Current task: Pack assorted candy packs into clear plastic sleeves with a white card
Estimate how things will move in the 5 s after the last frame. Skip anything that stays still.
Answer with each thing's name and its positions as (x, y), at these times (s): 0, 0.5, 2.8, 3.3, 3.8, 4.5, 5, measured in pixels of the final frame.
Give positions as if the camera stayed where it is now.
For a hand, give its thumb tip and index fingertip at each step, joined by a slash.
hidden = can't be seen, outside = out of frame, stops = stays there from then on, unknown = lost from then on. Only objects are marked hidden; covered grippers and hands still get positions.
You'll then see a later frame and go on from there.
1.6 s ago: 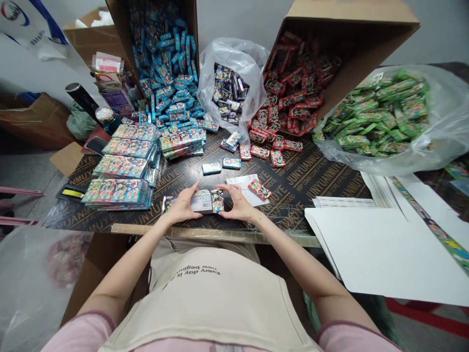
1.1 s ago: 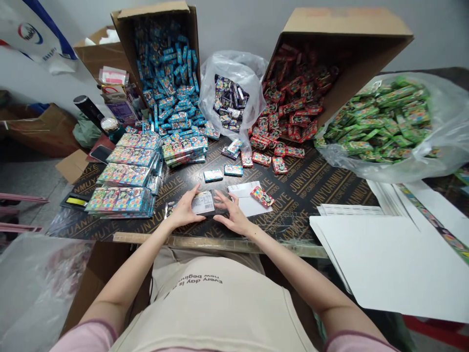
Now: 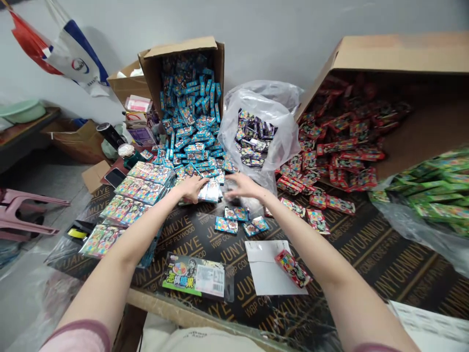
clear bag of purple candy packs: (258, 132) (258, 132) (268, 130) (253, 136) (253, 136) (250, 136) (254, 131)
left hand: (195, 203)/(209, 180) (200, 197)/(212, 181) (256, 187)/(258, 184) (232, 126)/(228, 134) (237, 143)/(235, 125) (233, 169)/(228, 165) (263, 157)/(266, 154)
right hand: (226, 193)/(224, 179) (211, 178)/(205, 163) (257, 148)/(263, 129) (265, 139)/(263, 136) (269, 123)/(267, 124) (270, 146)/(266, 148) unknown

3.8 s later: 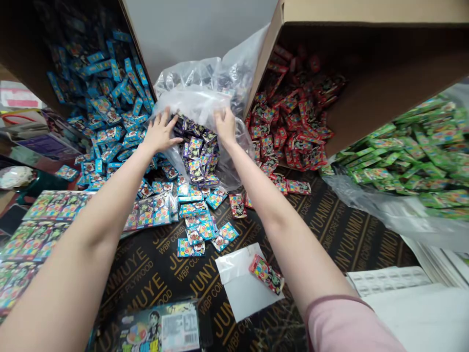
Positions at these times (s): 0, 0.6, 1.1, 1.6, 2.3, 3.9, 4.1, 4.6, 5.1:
clear bag of purple candy packs: (202, 127) (198, 127) (197, 123) (198, 119) (192, 125) stops
red candy pack: hidden hidden hidden hidden hidden (201, 298) (183, 336) (182, 336) outside
left hand: (184, 139)/(177, 115) (185, 173)/(180, 168) (214, 156)/(218, 150) (210, 125)/(200, 120) (186, 300)/(193, 268) outside outside outside/(165, 331) outside/(168, 312)
right hand: (217, 108)/(215, 109) (223, 136)/(219, 140) unknown

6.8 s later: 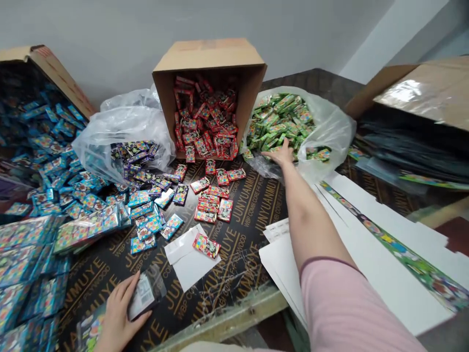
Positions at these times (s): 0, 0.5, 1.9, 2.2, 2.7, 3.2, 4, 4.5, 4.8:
clear plastic sleeve with printed header: (125, 306) (121, 308) (97, 342) (119, 306) (117, 298) (136, 319) (129, 335) (135, 331) (135, 332)
green candy pack: hidden (254, 185) (128, 342) (150, 292) (118, 315) hidden hidden hidden hidden
left hand: (144, 303)/(139, 274) (145, 304)/(138, 273) (130, 343)/(133, 323) (139, 331)/(128, 282) (125, 330)/(107, 281) (91, 322)/(109, 311) (92, 331)/(97, 313) (105, 329)/(115, 322) (108, 329)/(122, 316)
right hand: (261, 153)/(284, 141) (251, 196)/(246, 174) outside/(128, 299) (152, 309)/(139, 276) (121, 345)/(128, 277) (119, 300)/(132, 278) (111, 318)/(120, 300) (138, 290)/(135, 287) (172, 242)/(172, 241)

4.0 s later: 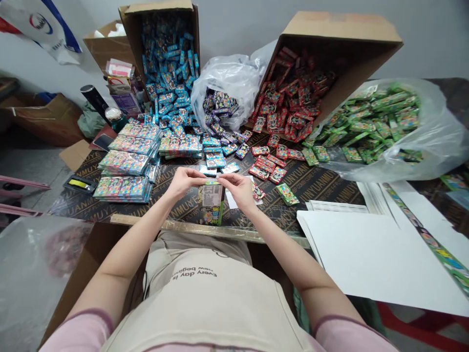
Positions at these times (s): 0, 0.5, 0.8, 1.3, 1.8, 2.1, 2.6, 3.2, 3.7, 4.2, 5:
clear plastic sleeve with printed header: (212, 202) (214, 203) (213, 204) (214, 203) (213, 203) (213, 203) (184, 196) (201, 200) (197, 202) stops
left hand: (208, 181)/(206, 178) (210, 186)/(214, 187) (211, 187)/(217, 187) (211, 186)/(215, 187) (208, 189)/(210, 189) (213, 186)/(212, 187) (192, 212)/(206, 197) (202, 181)/(200, 177) (195, 183)/(192, 183) (192, 194)/(196, 191) (191, 192)/(190, 195)
right hand: (218, 180)/(219, 178) (234, 175)/(223, 179) (231, 180)/(230, 179) (233, 181)/(233, 182) (211, 183)/(215, 183) (210, 178)/(211, 176) (227, 184)/(226, 184) (222, 170)/(226, 159) (206, 183)/(205, 173) (209, 191)/(206, 179) (199, 177)/(207, 177)

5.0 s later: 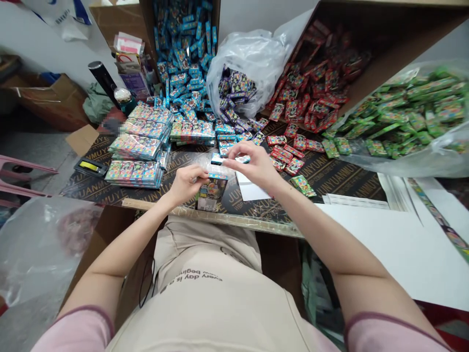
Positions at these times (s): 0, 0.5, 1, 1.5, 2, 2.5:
clear plastic sleeve with printed header: (212, 192) (211, 193) (217, 197) (141, 171) (148, 167) (148, 167)
left hand: (208, 178)/(207, 181) (214, 181)/(205, 182) (200, 197)/(207, 190) (133, 187)/(137, 175) unknown
right hand: (220, 162)/(228, 163) (205, 176)/(214, 176) (230, 151)/(230, 150) (187, 192)/(189, 190) (166, 212)/(175, 208) (166, 212)/(168, 205)

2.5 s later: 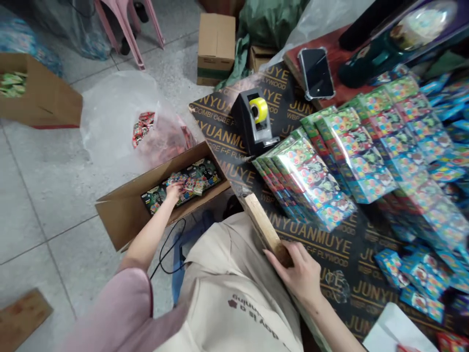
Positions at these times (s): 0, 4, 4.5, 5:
filled sleeve of assorted candy: hidden (186, 235) (260, 263) outside
right hand: (269, 249)/(278, 245) (281, 259)/(260, 247) (266, 283)/(252, 256) outside/(441, 274)

